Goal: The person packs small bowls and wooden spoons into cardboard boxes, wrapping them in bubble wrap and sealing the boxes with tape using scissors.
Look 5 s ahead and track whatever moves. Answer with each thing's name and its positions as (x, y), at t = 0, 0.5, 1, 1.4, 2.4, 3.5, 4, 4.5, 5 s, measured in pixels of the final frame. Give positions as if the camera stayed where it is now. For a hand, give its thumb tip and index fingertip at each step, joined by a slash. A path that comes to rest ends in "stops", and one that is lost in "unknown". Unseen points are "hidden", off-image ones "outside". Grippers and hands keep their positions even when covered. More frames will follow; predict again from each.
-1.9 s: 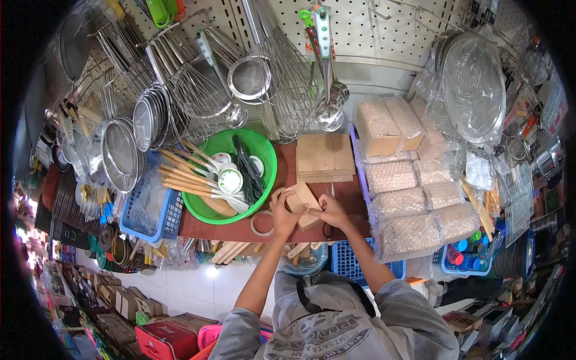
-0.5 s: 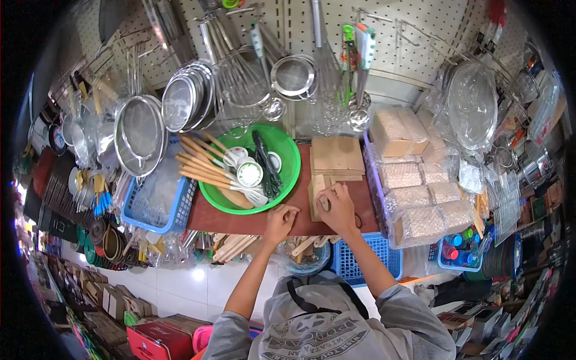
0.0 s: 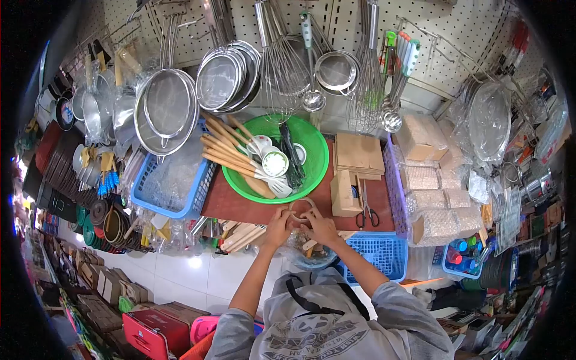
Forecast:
roll of clear tape: (301, 211) (302, 224) (285, 197) (273, 179) stops
left hand: (290, 223)/(295, 211) (297, 232)/(299, 222) (285, 196)/(283, 181) (268, 174)/(267, 163) (274, 175)/(263, 158) (266, 170)/(263, 161) (268, 173)/(264, 160) stops
right hand: (303, 227)/(304, 215) (309, 234)/(309, 229) (297, 208)/(286, 205) (282, 181)/(272, 181) (282, 184)/(285, 192) (282, 183)/(283, 192) stops

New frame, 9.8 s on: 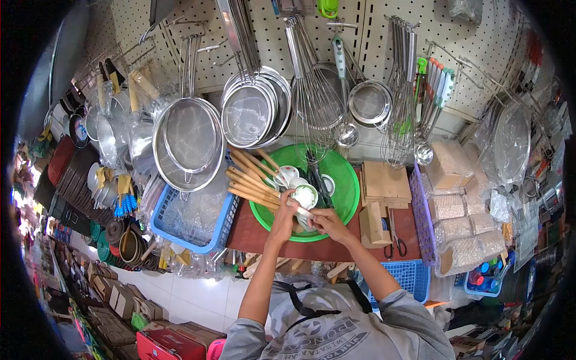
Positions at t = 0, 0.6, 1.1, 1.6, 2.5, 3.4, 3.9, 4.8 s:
left hand: (296, 203)/(293, 191) (304, 208)/(293, 192) (303, 208)/(291, 194) (303, 207)/(296, 195) (306, 209)/(293, 193) (301, 203)/(296, 198) stops

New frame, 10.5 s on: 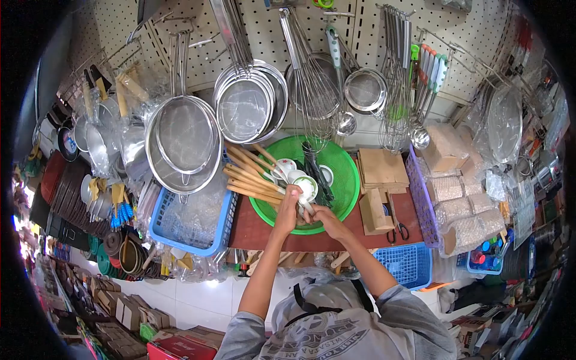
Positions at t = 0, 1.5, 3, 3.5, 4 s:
roll of clear tape: (304, 203) (306, 202) (339, 256) (368, 255) (386, 228)
left hand: (291, 191)/(301, 195) (295, 191)/(298, 193) (327, 237)/(324, 253) (370, 273)/(368, 252) (387, 245)/(380, 238)
right hand: (312, 213)/(312, 220) (314, 213)/(305, 213) (360, 266)/(363, 263) (385, 265)/(393, 259) (401, 229)/(405, 225)

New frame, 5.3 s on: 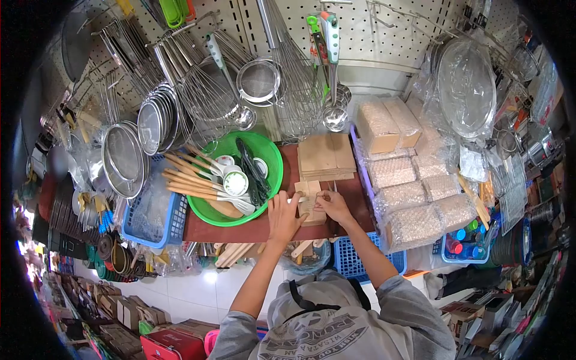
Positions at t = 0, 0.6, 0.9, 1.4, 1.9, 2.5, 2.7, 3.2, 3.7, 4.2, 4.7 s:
black-handled scissors: (332, 218) (332, 218) (332, 218) (332, 218) (332, 218) (332, 218) (336, 203) (336, 217) (324, 190) (334, 192) (330, 194)
right hand: (315, 198)/(315, 200) (314, 197)/(314, 201) (317, 200)/(317, 202) (316, 200)/(317, 201) (316, 200)/(319, 201) (320, 199)/(326, 198) (331, 212)/(340, 203) (331, 228)/(342, 217) (317, 197)/(331, 188) (322, 202)/(336, 192) (322, 201)/(335, 194)

